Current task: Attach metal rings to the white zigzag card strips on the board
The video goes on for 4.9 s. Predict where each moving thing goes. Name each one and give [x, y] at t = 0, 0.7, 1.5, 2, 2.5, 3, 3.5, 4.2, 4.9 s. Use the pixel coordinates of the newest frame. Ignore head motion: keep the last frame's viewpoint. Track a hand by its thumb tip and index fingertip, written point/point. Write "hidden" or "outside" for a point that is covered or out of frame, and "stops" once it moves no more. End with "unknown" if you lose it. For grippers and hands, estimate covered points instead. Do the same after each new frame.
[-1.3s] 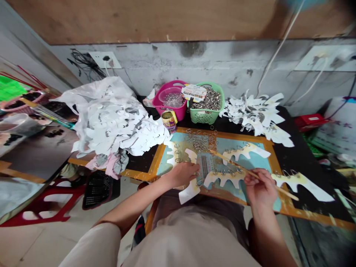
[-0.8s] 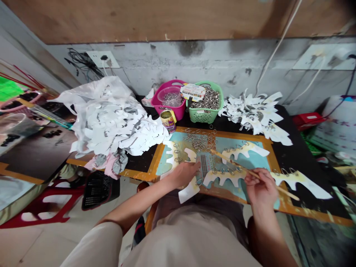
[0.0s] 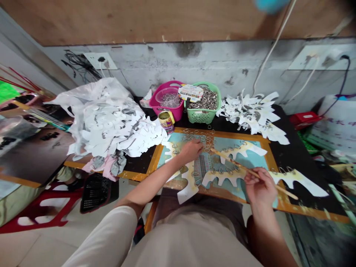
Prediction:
wooden glue brush: [254, 174] [257, 173] [255, 173] [257, 174] [260, 176] [257, 174] [257, 174] [255, 173] [261, 175]
left hand: [203, 148]/[202, 149] [202, 145]/[206, 141] [208, 149]/[206, 148] [206, 148]/[206, 147] [208, 147]/[206, 147] [214, 153]/[210, 150] [204, 155]/[205, 155] [196, 164]/[197, 166] [218, 151]/[216, 148]

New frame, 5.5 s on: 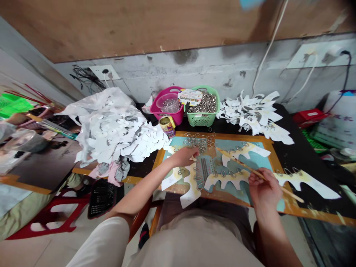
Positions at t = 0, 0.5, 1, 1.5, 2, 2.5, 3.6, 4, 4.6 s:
wooden glue brush: [259, 174] [259, 172] [192, 123] [174, 115] [169, 109] [163, 108] [163, 128] stops
white tissue: hidden hidden hidden hidden hidden hidden [145, 100] [142, 97] [138, 92]
left hand: [193, 161]/[196, 157] [196, 161]/[198, 158] [181, 154]/[180, 151] [172, 133]/[161, 122] [173, 134]/[163, 123] [173, 136]/[163, 125] [145, 103]/[144, 101] unknown
right hand: [264, 174]/[261, 171] [265, 170]/[263, 169] [193, 122]/[189, 119] [172, 127]/[170, 121] [171, 121]/[165, 117] [162, 118]/[159, 115] [164, 136]/[158, 128] [161, 134]/[157, 128] [169, 134]/[159, 128]

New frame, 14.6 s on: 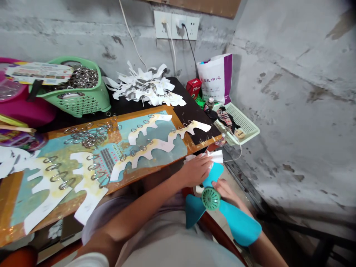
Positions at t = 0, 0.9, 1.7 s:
white tissue: [211, 157] [223, 166] [208, 173]
left hand: [211, 176]/[215, 169] [214, 185]/[222, 176] [214, 176]/[214, 163]
right hand: [214, 184]/[211, 193] [216, 179]/[213, 185] [213, 184]/[214, 194]

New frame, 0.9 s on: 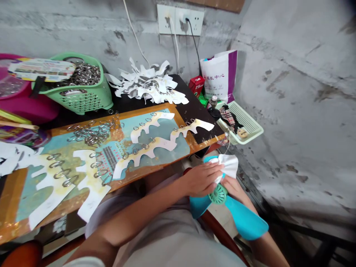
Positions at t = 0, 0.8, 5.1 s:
white tissue: [227, 165] [211, 172] [229, 173]
left hand: [217, 185]/[225, 175] [218, 176]/[217, 161] [224, 173]/[231, 171]
right hand: [219, 178]/[215, 184] [216, 183]/[217, 193] unknown

